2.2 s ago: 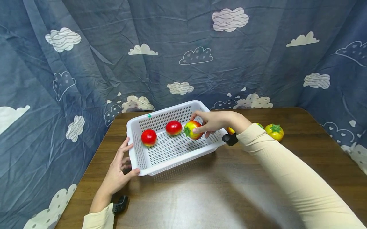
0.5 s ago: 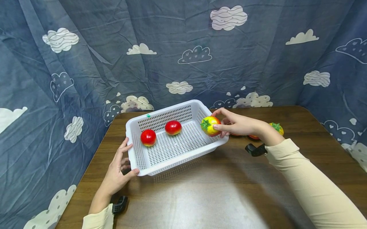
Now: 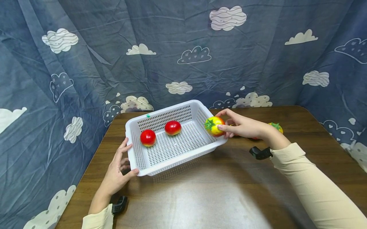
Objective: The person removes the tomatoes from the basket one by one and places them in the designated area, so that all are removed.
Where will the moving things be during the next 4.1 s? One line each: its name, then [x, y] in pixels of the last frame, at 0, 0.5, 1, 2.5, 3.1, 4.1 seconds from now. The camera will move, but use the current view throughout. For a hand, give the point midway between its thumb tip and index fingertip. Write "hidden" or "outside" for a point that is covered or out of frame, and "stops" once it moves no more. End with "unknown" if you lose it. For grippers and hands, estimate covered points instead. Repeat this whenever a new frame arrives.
red and yellow tomato: [215, 127] [218, 126] [222, 127] [226, 127] [237, 129] [241, 140]
right hand: [222, 123] [226, 122] [230, 123] [236, 124] [247, 126] [252, 137]

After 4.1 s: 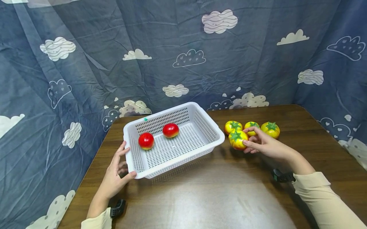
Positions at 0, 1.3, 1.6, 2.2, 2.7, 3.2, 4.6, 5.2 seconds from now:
red and yellow tomato: [238, 140] [236, 145] [237, 144] [235, 145] [235, 146] [232, 145] stops
right hand: [248, 136] [245, 141] [246, 141] [246, 143] [246, 144] [247, 140] [179, 115] [167, 124]

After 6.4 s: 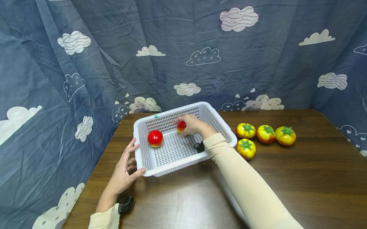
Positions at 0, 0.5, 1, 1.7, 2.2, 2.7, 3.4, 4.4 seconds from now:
red and yellow tomato: [182, 128] [184, 130] [187, 131] [190, 127] [198, 128] [206, 129] [212, 130] [233, 130]
right hand: [183, 130] [187, 131] [189, 129] [194, 125] [202, 127] [210, 128] [219, 128] [239, 128]

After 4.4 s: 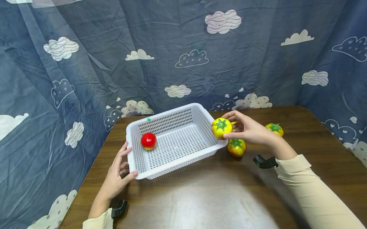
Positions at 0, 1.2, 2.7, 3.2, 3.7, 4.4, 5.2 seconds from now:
red and yellow tomato: [222, 128] [248, 133] [258, 145] [257, 147] [257, 147] [253, 146] [253, 146]
right hand: [228, 127] [255, 131] [264, 142] [264, 145] [263, 144] [263, 139] [230, 124]

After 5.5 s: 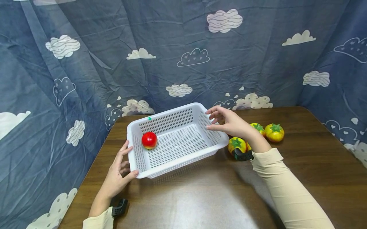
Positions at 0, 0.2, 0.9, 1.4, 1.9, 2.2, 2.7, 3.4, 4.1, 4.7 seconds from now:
red and yellow tomato: [149, 141] [149, 141] [149, 141] [149, 141] [148, 140] [147, 139] [148, 139] [147, 142] [151, 146] [158, 139]
right hand: [212, 121] [198, 124] [173, 124] [156, 132] [150, 138] [149, 139] [152, 140] [151, 141] [154, 143] [161, 137]

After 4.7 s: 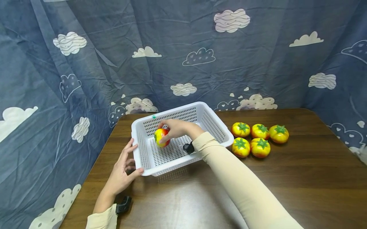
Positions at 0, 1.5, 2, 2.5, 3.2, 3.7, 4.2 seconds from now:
red and yellow tomato: [162, 137] [182, 134] [189, 135] [198, 135] [203, 134] [206, 134] [207, 134]
right hand: [165, 136] [185, 133] [193, 133] [201, 133] [209, 133] [211, 132] [213, 132]

